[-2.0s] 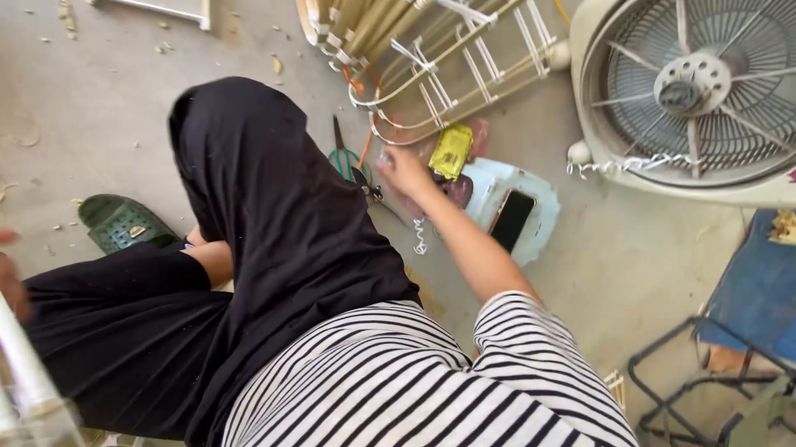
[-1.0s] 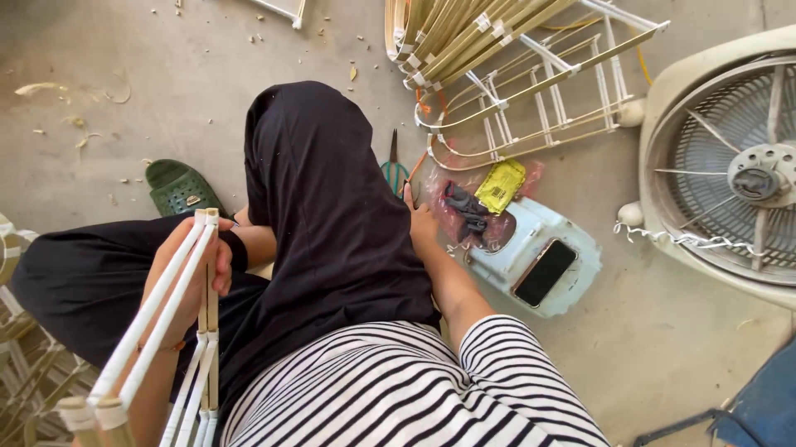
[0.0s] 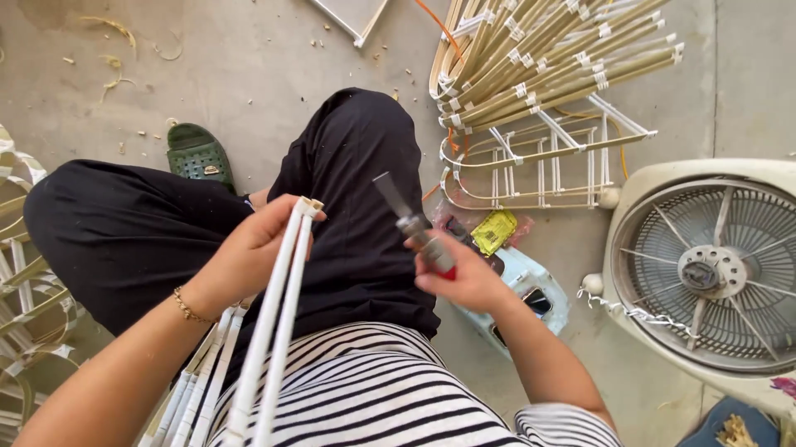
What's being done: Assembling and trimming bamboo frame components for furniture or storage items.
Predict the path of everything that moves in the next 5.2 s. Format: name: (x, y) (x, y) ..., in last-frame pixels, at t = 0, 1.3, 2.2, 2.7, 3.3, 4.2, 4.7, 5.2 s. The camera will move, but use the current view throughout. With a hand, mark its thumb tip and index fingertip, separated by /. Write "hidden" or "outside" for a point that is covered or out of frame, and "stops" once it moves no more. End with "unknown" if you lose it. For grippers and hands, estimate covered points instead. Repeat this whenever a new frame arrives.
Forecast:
U-shaped bamboo frame with white rungs: (243, 360) (267, 370) (240, 367) (263, 369) (239, 361) (252, 348) (237, 276) (216, 263)
red-handled pruning shears: (417, 233) (359, 235) (351, 183) (384, 236) (375, 251) (380, 205) (411, 254) hidden
left hand: (305, 229)/(322, 220) (306, 224)/(320, 223) (306, 239)/(321, 200) (309, 229)/(330, 216) (309, 225)/(327, 218) (314, 228)/(328, 226) (247, 161)/(248, 120) (64, 371)/(52, 343)
right hand: (424, 277)/(416, 242) (373, 262)/(368, 231) (356, 252)/(341, 190) (396, 291)/(387, 221) (393, 301)/(377, 227) (387, 242)/(384, 215) (405, 261)/(421, 239) (452, 245)/(461, 231)

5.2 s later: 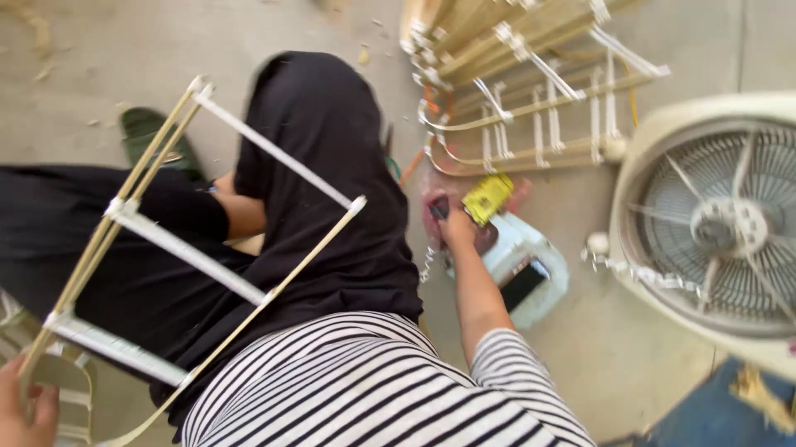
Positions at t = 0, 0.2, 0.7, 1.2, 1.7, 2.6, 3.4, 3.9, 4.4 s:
U-shaped bamboo frame with white rungs: (187, 258) (193, 243) (187, 153) (94, 153) (153, 124) (185, 135) (98, 176) (199, 177) (184, 159)
dark grey cloth: (440, 209) (447, 198) (167, 304) (134, 247) (134, 172) (109, 198) (102, 228) (90, 186) (89, 221)
left hand: (33, 384)/(14, 357) (54, 377)/(48, 339) (203, 254)/(202, 227) (206, 257)/(213, 231) (214, 261)/(212, 242) (176, 245)/(197, 238) (154, 269)/(174, 241) (179, 261)/(196, 265) (174, 261)/(198, 262)
right hand: (439, 219)/(450, 203) (457, 184)/(458, 179) (190, 235)/(204, 223) (181, 206)/(188, 179) (192, 188)/(195, 145) (199, 186)/(189, 140) (207, 175)/(193, 164) (132, 161)/(166, 132) (152, 181)/(171, 161)

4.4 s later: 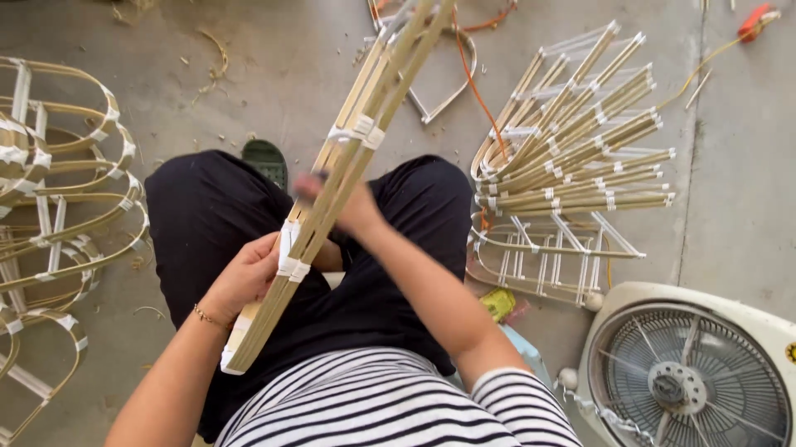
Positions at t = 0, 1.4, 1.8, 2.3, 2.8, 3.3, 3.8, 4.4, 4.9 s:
U-shaped bamboo frame with white rungs: (336, 174) (238, 278) (238, 191) (244, 252) (254, 267) (350, 167) (370, 165) (345, 155) (327, 106)
dark grey cloth: (313, 189) (334, 162) (383, 242) (340, 204) (349, 223) (405, 159) (366, 158) (373, 158) (364, 189)
left hand: (286, 242)/(300, 251) (267, 241)/(280, 256) (173, 169)/(178, 162) (297, 236)/(303, 229) (292, 243)/(300, 244) (281, 238)/(302, 242) (300, 246)/(316, 226) (305, 257)/(318, 235) (298, 248)/(308, 222)
right hand: (303, 179)/(314, 171) (296, 175)/(297, 162) (379, 208)/(332, 194) (321, 193)/(312, 189) (328, 171)/(330, 163) (388, 118)/(382, 121) (340, 157)/(347, 158) (338, 154)/(346, 153) (340, 174)/(344, 161)

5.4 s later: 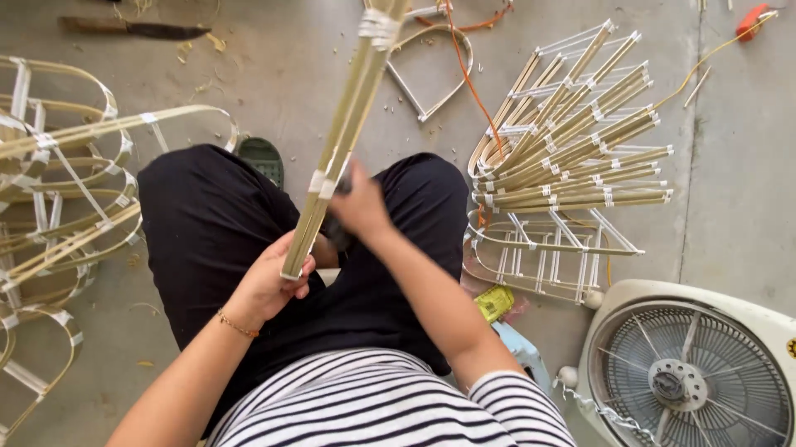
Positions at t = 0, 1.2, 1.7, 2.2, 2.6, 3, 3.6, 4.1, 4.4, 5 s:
U-shaped bamboo frame with white rungs: (348, 118) (308, 122) (29, 226) hidden hidden hidden hidden hidden hidden hidden
dark grey cloth: (341, 205) (513, 340) (479, 258) (470, 288) (472, 309) stops
U-shaped bamboo frame with white rungs: hidden hidden hidden hidden hidden (534, 127) (537, 107) (420, 119) (420, 121) (460, 158)
left hand: (307, 255)/(314, 234) (229, 177)/(235, 145) unknown
right hand: (316, 192)/(338, 155) (425, 203)/(421, 160) (481, 236)/(482, 231) (446, 297)/(455, 283) (479, 198)/(488, 191) (475, 165)/(511, 151) (516, 200)/(518, 202) (411, 271)/(429, 260) (435, 242)/(441, 222) (507, 206)/(491, 180)

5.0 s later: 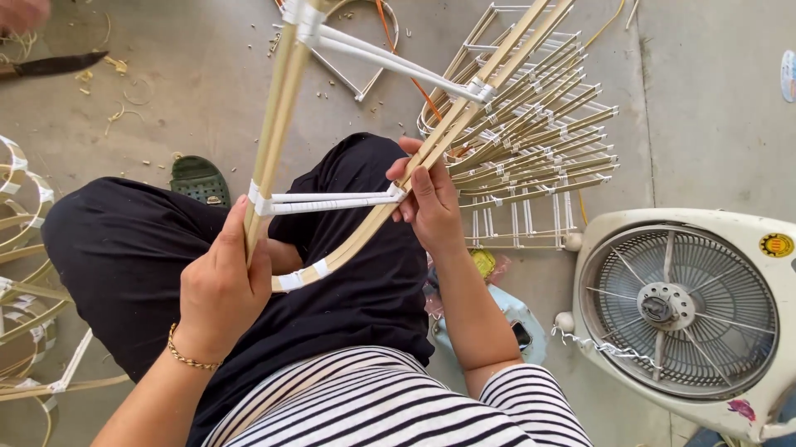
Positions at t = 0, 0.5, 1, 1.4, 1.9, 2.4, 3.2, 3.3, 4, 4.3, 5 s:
dark grey cloth: (447, 275) (447, 275) (447, 275) (447, 275) (447, 275) (447, 275) (432, 242) (440, 217) (255, 164) (269, 198) (268, 201)
U-shaped bamboo frame with white rungs: (361, 130) (312, 112) (297, 134) (284, 153) (280, 163) (379, 136) (292, 138) (295, 141) (270, 111) (243, 113) (220, 118)
left hand: (261, 238)/(243, 197) (224, 188)/(218, 146) (197, 171)/(204, 133) (182, 169)/(208, 139) (187, 164)/(214, 137) (299, 218)/(298, 202) (290, 247)/(301, 230) (294, 244)/(305, 230) (259, 227)/(264, 197) (252, 224)/(258, 210) (260, 240)/(261, 235)
right hand: (425, 166)/(405, 144) (390, 199)/(376, 173) (376, 223)/(367, 199) (359, 266)/(357, 237) (354, 270)/(355, 242) (439, 210)/(443, 192) (432, 240)/(438, 235) (442, 216)/(447, 208) (257, 156)/(276, 157) (253, 196)/(266, 190) (245, 185)/(275, 182)

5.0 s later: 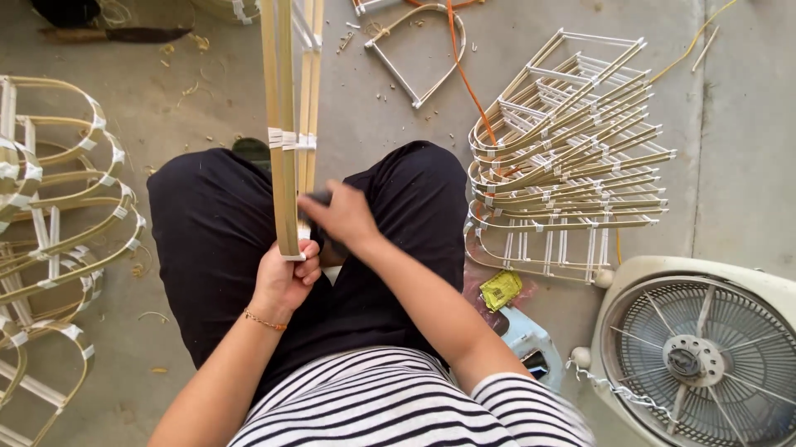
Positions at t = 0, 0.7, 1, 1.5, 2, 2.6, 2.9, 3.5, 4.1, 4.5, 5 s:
dark grey cloth: (322, 205) (327, 175) (310, 157) (317, 190) (353, 189) (298, 201) (311, 127) (303, 178) (367, 214) (384, 192) (392, 202)
U-shaped bamboo frame with white rungs: (292, 118) (350, 140) (323, 164) (300, 153) (288, 161) (249, 235) (279, 251) (301, 238) (292, 231) (255, 226) (281, 249)
left hand: (303, 239)/(305, 234) (307, 256)/(319, 241) (300, 237)/(309, 232) (294, 240)/(300, 240) (273, 250)/(289, 258) (281, 233)/(294, 239) (285, 247)/(294, 247) (287, 228)/(297, 241) (237, 208)/(245, 215) (176, 261)/(150, 214) (208, 332)/(187, 278)
right hand: (301, 185)/(328, 186) (324, 164)/(322, 163) (305, 153)/(320, 143) (295, 169)/(318, 130) (333, 179)/(326, 154) (286, 186)/(291, 178) (305, 119)/(330, 98) (294, 165)/(311, 149) (354, 184)/(329, 179) (369, 173)/(358, 166) (373, 183)/(363, 173)

